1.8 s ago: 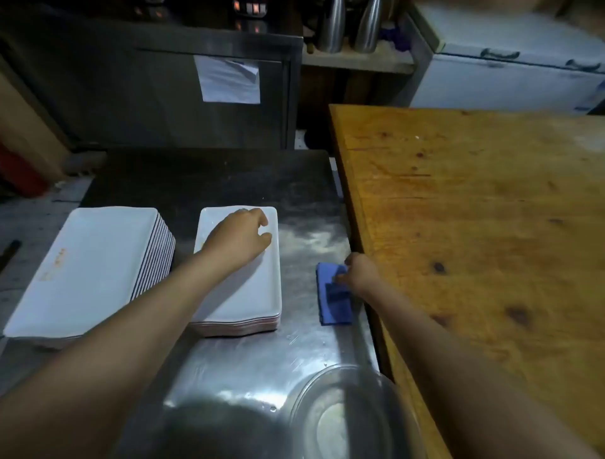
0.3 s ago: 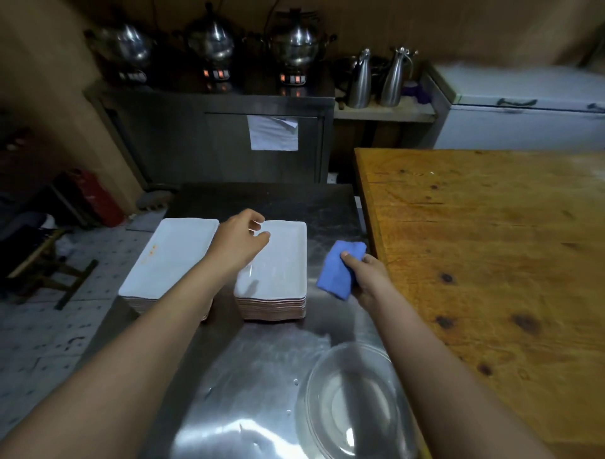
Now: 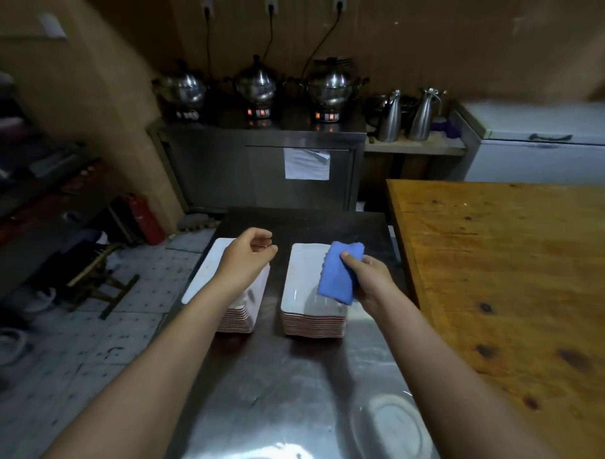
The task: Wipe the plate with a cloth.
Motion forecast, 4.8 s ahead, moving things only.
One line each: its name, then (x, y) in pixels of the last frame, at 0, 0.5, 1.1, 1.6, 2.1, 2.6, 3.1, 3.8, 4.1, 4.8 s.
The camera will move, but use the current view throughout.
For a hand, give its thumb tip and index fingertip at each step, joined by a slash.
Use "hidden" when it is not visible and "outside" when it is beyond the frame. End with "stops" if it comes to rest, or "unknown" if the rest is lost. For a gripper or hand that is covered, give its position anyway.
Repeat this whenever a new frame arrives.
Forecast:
blue cloth: (338, 273) (242, 277) (234, 284) (242, 281) (212, 274) (151, 335) (181, 293) (189, 287) (94, 352) (157, 279)
white rectangular plate: (216, 268) (216, 268) (220, 271) (211, 263) (193, 266) (123, 326) (146, 403) (115, 369) (116, 352) (128, 358)
left hand: (275, 244)/(272, 234) (183, 257)/(184, 252) (212, 273)/(211, 266) (197, 262)/(202, 253) (182, 259)/(193, 261) (121, 307)/(140, 302) (128, 353)/(148, 330) (110, 329)/(130, 327) (103, 317)/(119, 316) (113, 320)/(141, 311)
right hand: (341, 253)/(344, 257) (240, 257)/(244, 265) (236, 269)/(234, 276) (246, 265)/(243, 270) (212, 257)/(211, 256) (159, 308)/(174, 277) (139, 335)/(162, 284) (167, 304)/(194, 262) (47, 411)/(90, 337) (157, 300)/(169, 261)

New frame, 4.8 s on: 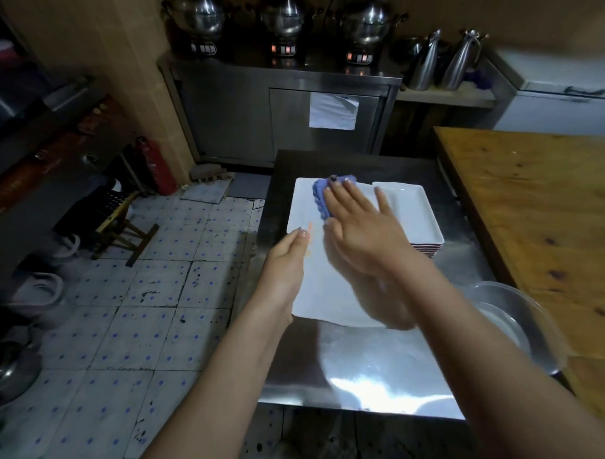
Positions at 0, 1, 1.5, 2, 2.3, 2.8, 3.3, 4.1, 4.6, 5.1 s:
blue cloth: (324, 195) (334, 241) (330, 246) (322, 263) (322, 274) (319, 270) (320, 306) (339, 247) (354, 235) (351, 202)
white rectangular plate: (345, 256) (319, 246) (317, 246) (312, 249) (308, 258) (297, 274) (289, 324) (285, 338) stops
white rectangular plate: (301, 183) (301, 183) (301, 183) (301, 183) (301, 183) (301, 183) (301, 183) (309, 187) (323, 169) (329, 171)
left hand: (305, 228)/(313, 224) (281, 226)/(293, 224) (277, 227)/(288, 222) (274, 232)/(288, 228) (269, 239)/(279, 235) (256, 256)/(262, 251) (257, 307)/(256, 321) (287, 206)/(282, 216) (293, 191)/(288, 196) (301, 183)/(304, 192)
right hand: (331, 214)/(330, 179) (337, 248)/(338, 227) (324, 247)/(327, 231) (332, 246)/(331, 234) (324, 249)/(329, 254) (325, 239)/(327, 246) (325, 275)/(326, 279) (345, 222)/(344, 228) (358, 213)/(357, 218) (349, 175)/(349, 178)

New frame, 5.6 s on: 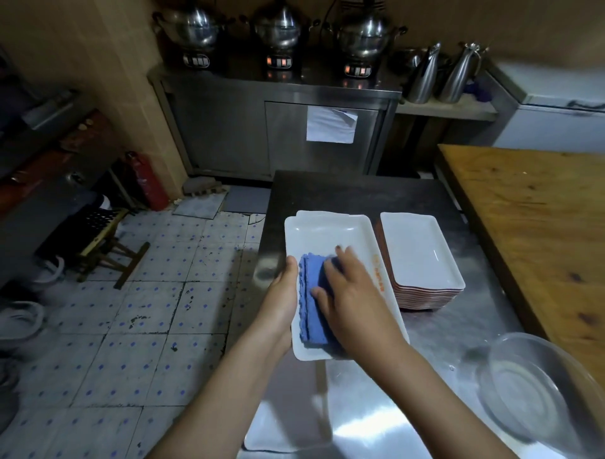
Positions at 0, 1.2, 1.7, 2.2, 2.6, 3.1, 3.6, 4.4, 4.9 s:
blue cloth: (316, 298) (329, 290) (331, 292) (295, 273) (340, 292) (338, 302) (349, 290) (356, 268) (352, 299)
white rectangular plate: (342, 286) (313, 285) (325, 280) (341, 279) (340, 283) (329, 289) (335, 279) (328, 279) (292, 339)
left hand: (292, 253)/(320, 268) (276, 243)/(297, 256) (285, 241)/(307, 255) (287, 244)/(309, 251) (290, 245)/(312, 255) (288, 253)/(307, 265) (291, 244)/(314, 258) (282, 246)/(304, 253) (257, 308)/(271, 312)
right hand: (313, 278)/(327, 245) (332, 292)/(341, 262) (348, 305)/(346, 257) (299, 273)/(301, 235) (348, 291)/(353, 272) (345, 299)/(344, 257) (349, 281)/(352, 255) (360, 254)/(365, 250) (354, 282)/(354, 285)

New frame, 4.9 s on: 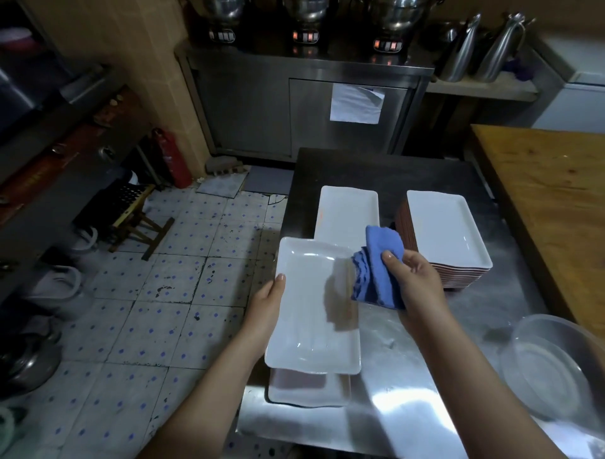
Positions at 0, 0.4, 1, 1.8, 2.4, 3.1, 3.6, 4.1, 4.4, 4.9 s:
blue cloth: (378, 269) (368, 305) (360, 315) (389, 234) (414, 226) (336, 252) (303, 259) (355, 290) (378, 249) (385, 284)
white rectangular plate: (316, 305) (307, 344) (315, 343) (311, 363) stops
white rectangular plate: (347, 216) (347, 216) (347, 216) (358, 199) (367, 173) (363, 215) (294, 380) (313, 450) outside (421, 410)
left hand: (284, 273)/(297, 278) (277, 314)/(270, 334) (283, 317)/(274, 334) (325, 220)/(314, 225) (313, 196)/(310, 199) (310, 219)/(316, 225) (282, 253)/(304, 251) (283, 264)/(302, 254) (318, 275)/(340, 275) (324, 264)/(346, 267)
right hand: (381, 253)/(381, 256) (371, 290)/(375, 292) (362, 299)/(366, 299) (392, 220)/(393, 224) (418, 212)/(419, 216) (333, 237)/(338, 213) (286, 293)/(291, 243) (362, 309)/(368, 244) (379, 248)/(395, 204) (390, 292)/(405, 243)

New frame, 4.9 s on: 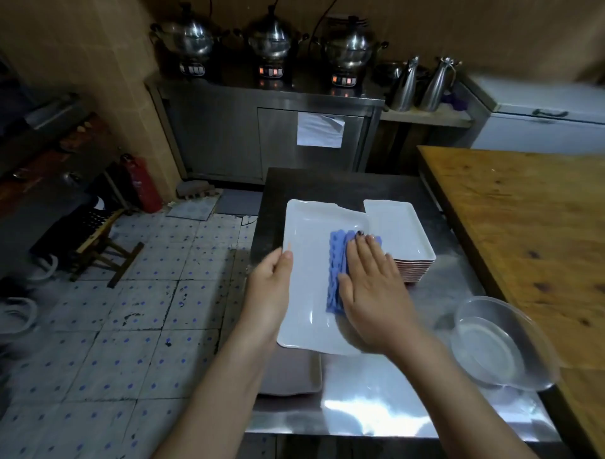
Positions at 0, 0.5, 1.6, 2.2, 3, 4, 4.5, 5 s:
blue cloth: (339, 265) (303, 232) (321, 273) (304, 288) (307, 280) (329, 270) (320, 297) (315, 300)
white rectangular plate: (327, 276) (335, 273) (310, 274) (305, 270) (299, 267) (293, 298) (286, 334) (296, 347)
left hand: (288, 251)/(306, 252) (288, 247)/(299, 243) (271, 245)/(282, 252) (265, 234)/(279, 235) (256, 235)/(274, 242) (252, 266)/(262, 264) (251, 304)/(249, 316) (256, 317)/(251, 327)
right hand: (342, 269)/(354, 231) (305, 240)/(304, 202) (326, 278)/(332, 236) (306, 310)/(309, 258) (311, 298)/(304, 255) (336, 256)/(345, 245) (324, 288)/(318, 290) (316, 289)/(310, 291)

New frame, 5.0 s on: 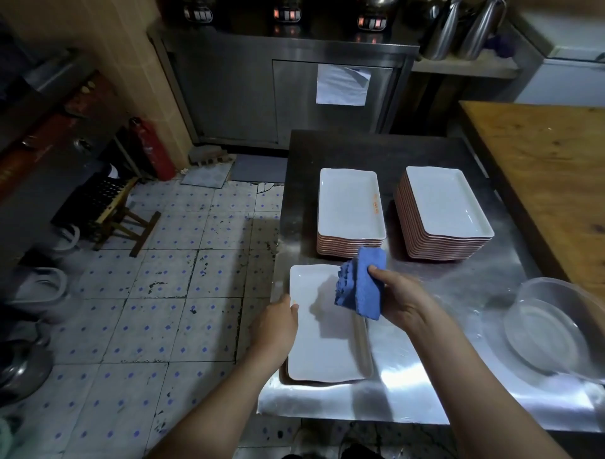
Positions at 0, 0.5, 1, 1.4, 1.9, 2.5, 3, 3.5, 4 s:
blue cloth: (361, 283) (377, 245) (395, 214) (402, 184) (347, 239) (353, 229) (373, 223) (379, 249) (339, 212)
white rectangular plate: (327, 323) (319, 344) stops
white rectangular plate: (351, 203) (351, 203) (355, 188) (356, 169) (366, 216) (357, 284) (394, 293) (389, 285) (401, 276)
left hand: (293, 298)/(287, 308) (318, 215)/(311, 227) (319, 189)/(315, 193) (318, 175)/(316, 178) (321, 201)/(338, 205) (299, 231)/(323, 241) (322, 242)/(350, 258) (316, 232)/(340, 246) (323, 229)/(341, 231)
right hand: (363, 271)/(355, 274) (383, 229)/(379, 233) (397, 200)/(397, 204) (399, 167)/(396, 166) (350, 219)/(363, 186) (361, 221)/(364, 181) (384, 215)/(381, 176) (389, 242)/(395, 203) (338, 231)/(346, 190)

